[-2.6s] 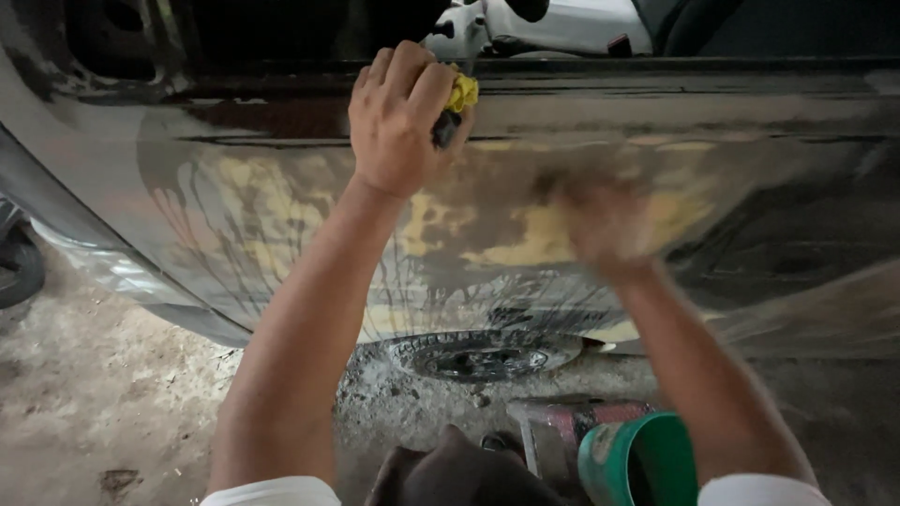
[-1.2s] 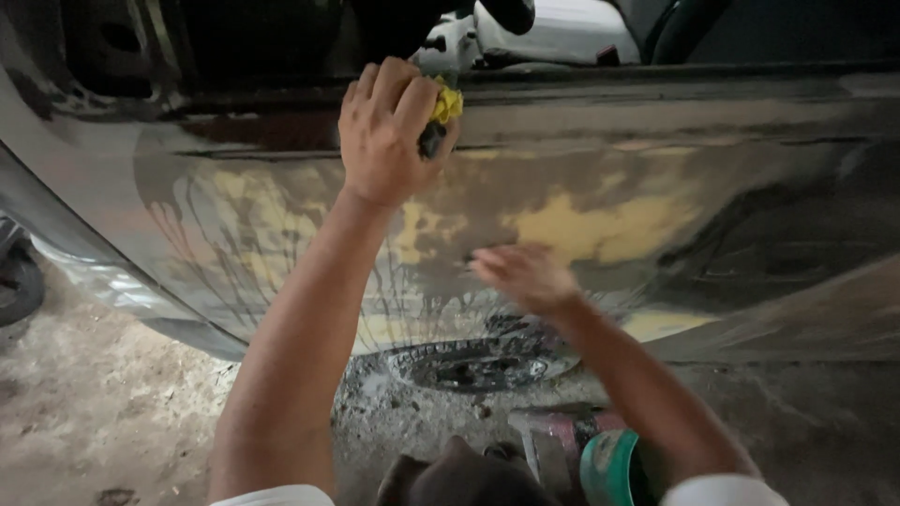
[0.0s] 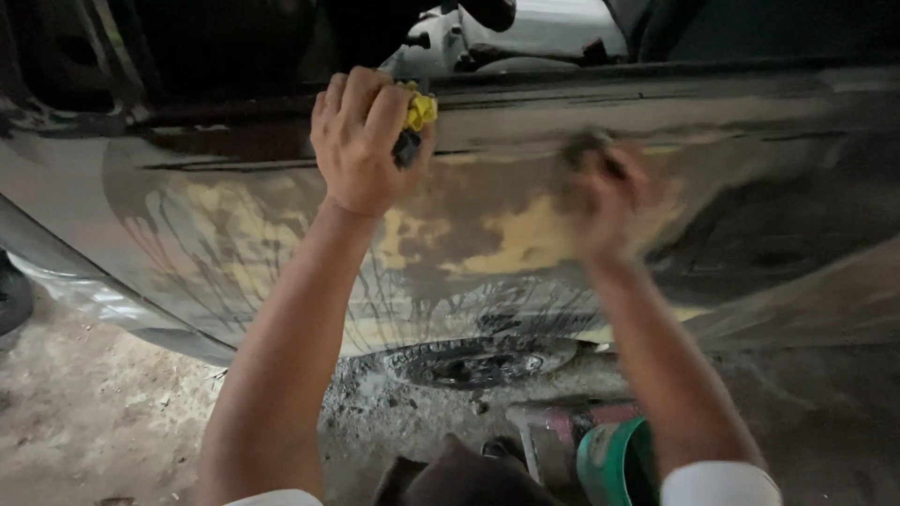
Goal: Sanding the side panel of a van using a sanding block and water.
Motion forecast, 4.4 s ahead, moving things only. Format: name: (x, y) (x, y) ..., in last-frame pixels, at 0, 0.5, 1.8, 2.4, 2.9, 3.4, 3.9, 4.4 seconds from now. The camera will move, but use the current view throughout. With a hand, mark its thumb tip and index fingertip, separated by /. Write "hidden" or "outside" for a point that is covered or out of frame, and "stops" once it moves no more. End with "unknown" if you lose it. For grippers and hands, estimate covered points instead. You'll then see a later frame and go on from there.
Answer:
dark sanding block: (586, 150) (504, 176) (453, 267) hidden hidden (591, 322) hidden hidden
yellow and grey cloth: (413, 122) (419, 126) (426, 125) (648, 210) (591, 165) (558, 332) (596, 448) (593, 443)
left hand: (428, 115)/(412, 100) (429, 119)/(414, 97) (428, 118)/(419, 101) (648, 186)/(664, 157) (576, 146)/(585, 133) (567, 335)/(560, 305) (602, 436)/(591, 434) (573, 440)/(577, 418)
right hand: (571, 182)/(573, 173) (510, 204)/(499, 189) (465, 282)/(451, 264) (500, 265)/(498, 245) (493, 245)/(496, 222) (580, 344)/(594, 328) (601, 463)/(599, 446) (612, 459)/(602, 449)

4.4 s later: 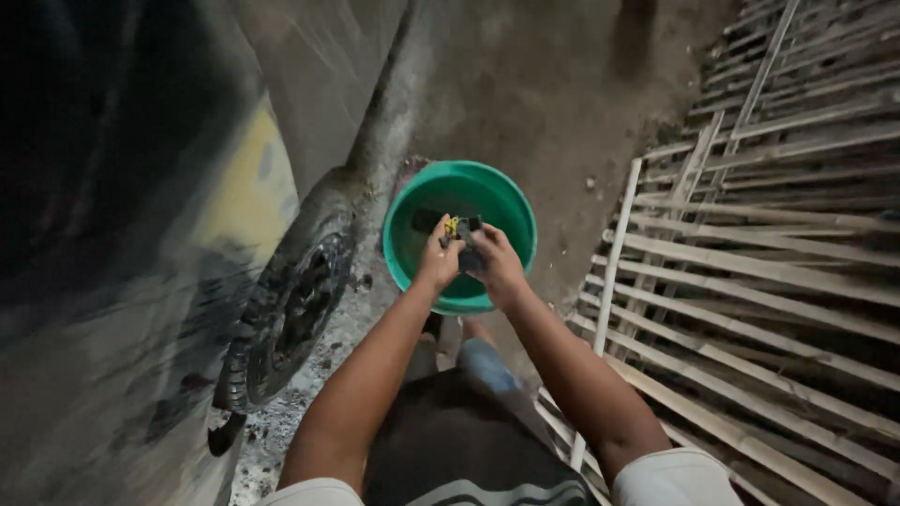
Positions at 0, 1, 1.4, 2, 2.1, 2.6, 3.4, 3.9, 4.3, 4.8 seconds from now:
dark sanding block: hidden hidden hidden (511, 225) (478, 240) (456, 248) (342, 281) (21, 374) outside outside
yellow and grey cloth: (463, 242) hidden hidden (476, 198) (476, 198) (488, 217) (508, 251) (118, 196) hidden outside
left hand: (461, 242)/(450, 216) (486, 256)/(486, 251) (474, 215)/(475, 219) (486, 225)/(492, 222) (481, 238)/(493, 244) (471, 253)/(455, 253) (505, 234)/(500, 238) (69, 372)/outside outside outside
right hand: (489, 233)/(479, 230) (497, 238)/(499, 233) (499, 244)/(495, 248) (501, 240)/(511, 213) (484, 249)/(490, 217) (479, 259)/(484, 250) (521, 223)/(509, 223) (68, 181)/(72, 106) unknown

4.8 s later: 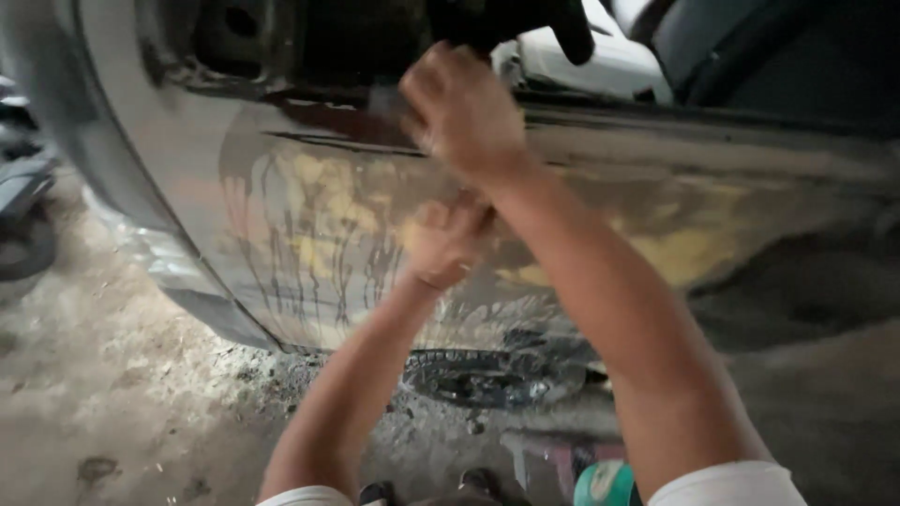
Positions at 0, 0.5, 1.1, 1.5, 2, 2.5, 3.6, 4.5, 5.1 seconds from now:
dark sanding block: (478, 211) (481, 179) (463, 231) (471, 204) (471, 226) (459, 235) (409, 228) (451, 225) (397, 228)
yellow and grey cloth: (401, 101) (459, 95) (440, 88) (439, 97) (457, 89) (404, 82) (432, 92) (413, 93) (421, 91)
left hand: (489, 221)/(492, 201) (475, 195)/(469, 177) (449, 259)/(474, 232) (450, 226)/(467, 203) (443, 248)/(460, 223) (443, 259)/(470, 241) (396, 251)/(418, 233) (426, 255)/(448, 234) (380, 245)/(400, 232)
right hand: (410, 109)/(416, 81) (454, 101)/(460, 70) (423, 123)/(418, 85) (420, 114)/(414, 96) (423, 116)/(419, 95) (365, 135)/(351, 114) (407, 113)/(401, 98) (383, 97)/(382, 81) (389, 97)/(392, 79)

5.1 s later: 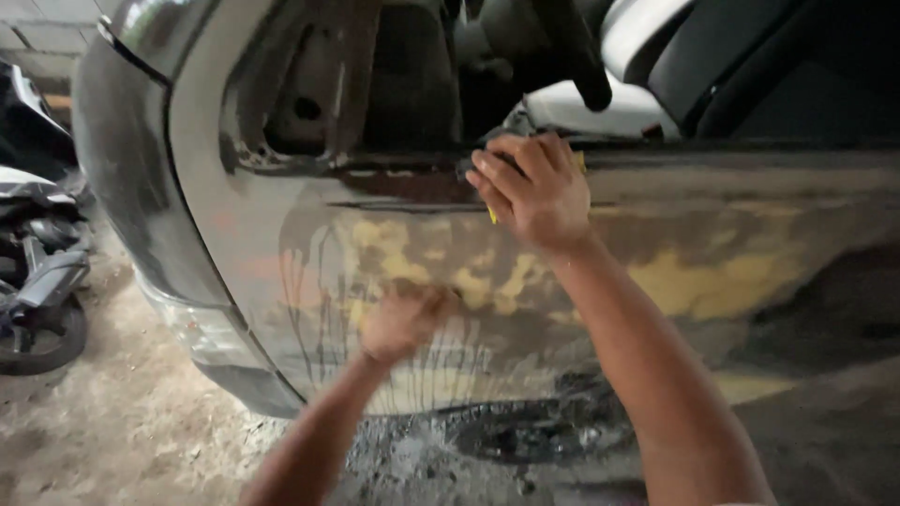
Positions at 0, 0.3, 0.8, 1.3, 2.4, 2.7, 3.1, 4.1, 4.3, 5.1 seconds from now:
dark sanding block: (447, 298) (526, 281) (548, 294) (536, 298) (494, 321) (519, 259) (419, 253) (449, 255) (546, 243) (451, 226)
yellow and grey cloth: (495, 171) (495, 169) (493, 177) (511, 184) (573, 168) (566, 171) (566, 164) (571, 163) (571, 164) (579, 166)
left hand: (434, 318)/(451, 301) (499, 311)/(534, 282) (518, 314)/(527, 288) (519, 326)/(550, 301) (485, 343)/(499, 322) (517, 284)/(517, 266) (413, 265)/(429, 241) (477, 305)/(468, 275) (524, 280)/(536, 258) (455, 243)/(463, 232)
right hand: (469, 181)/(474, 165) (473, 174)/(478, 159) (474, 180)/(493, 144) (494, 195)/(507, 163) (558, 170)/(576, 143) (553, 173)/(569, 144) (549, 167)/(564, 141) (555, 161)/(576, 139) (554, 162)/(575, 141) (561, 163)/(583, 141)

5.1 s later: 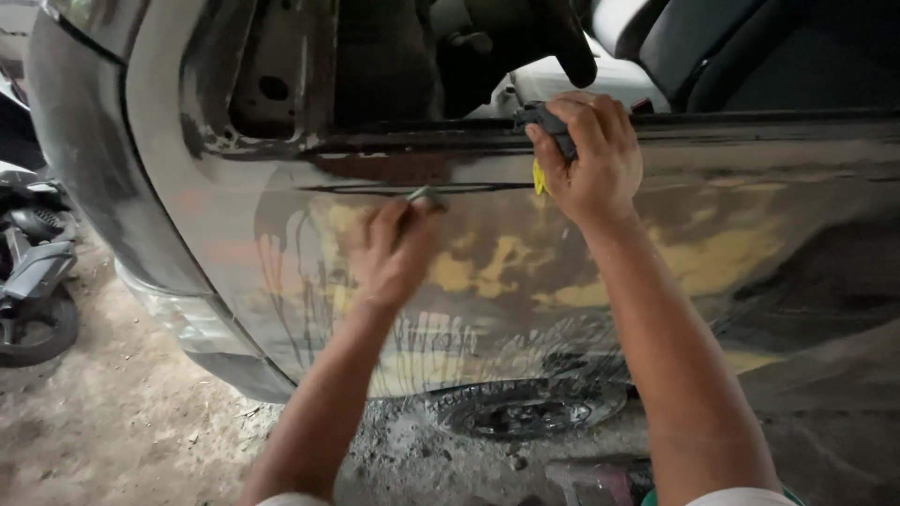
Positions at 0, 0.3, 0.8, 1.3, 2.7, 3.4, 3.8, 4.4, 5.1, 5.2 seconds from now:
dark sanding block: (420, 204) (484, 264) (475, 255) (368, 214) (404, 271) (428, 197) (365, 222) (430, 202) (409, 261) (349, 258)
yellow and grey cloth: (547, 138) (542, 136) (540, 139) (477, 155) (484, 145) (500, 145) (503, 148) (497, 148) (511, 140) (523, 151)
left hand: (426, 221)/(432, 210) (481, 283)/(489, 265) (478, 268)/(487, 250) (375, 228)/(362, 208) (416, 293)/(416, 271) (450, 234)/(446, 211) (385, 227)/(376, 211) (446, 214)/(441, 204) (393, 289)/(407, 266) (345, 259)/(353, 252)
right hand: (529, 135)/(549, 112) (531, 130)/(552, 108) (525, 138)/(544, 113) (473, 191)/(463, 178) (468, 143)/(484, 120) (488, 134)/(508, 116) (488, 140)/(505, 123) (483, 137)/(502, 121) (496, 137)/(515, 119) (510, 138)/(529, 121)

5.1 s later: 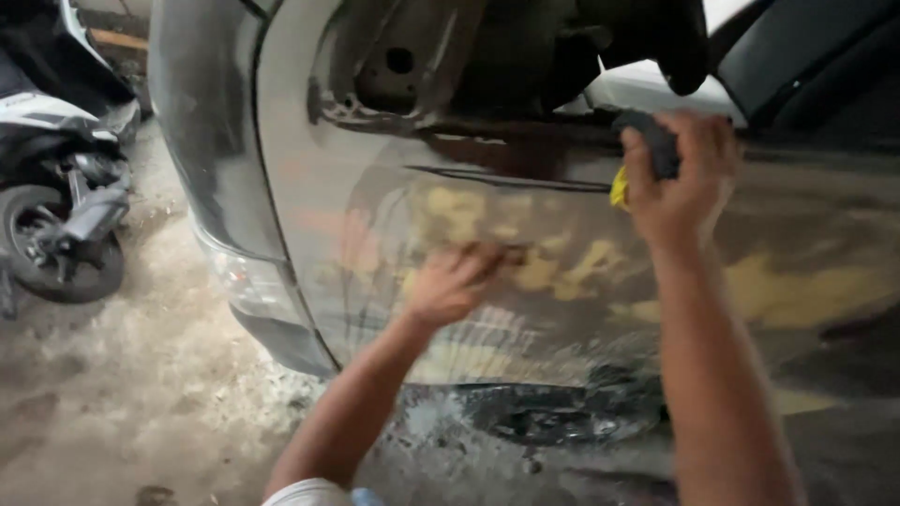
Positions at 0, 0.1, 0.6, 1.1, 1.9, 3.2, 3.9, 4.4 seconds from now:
dark sanding block: (505, 256) (444, 246) (431, 225) (372, 183) (390, 194) (402, 213) (491, 268) (498, 274)
yellow and grey cloth: (645, 149) (654, 161) (630, 160) (448, 155) (546, 173) (550, 167) (543, 175) (534, 202)
left hand: (484, 282)/(504, 262) (441, 247)/(448, 241) (422, 245)/(447, 231) (378, 209)/(387, 186) (401, 211)/(401, 188) (408, 241)/(420, 221) (464, 285)/(487, 267) (469, 292)/(494, 274)
right hand: (629, 144)/(655, 128) (642, 146)/(668, 132) (623, 156)/(657, 139) (438, 160)/(443, 141) (536, 157)/(562, 149) (539, 155)/(563, 147) (536, 166)/(561, 154) (519, 209)/(544, 191)

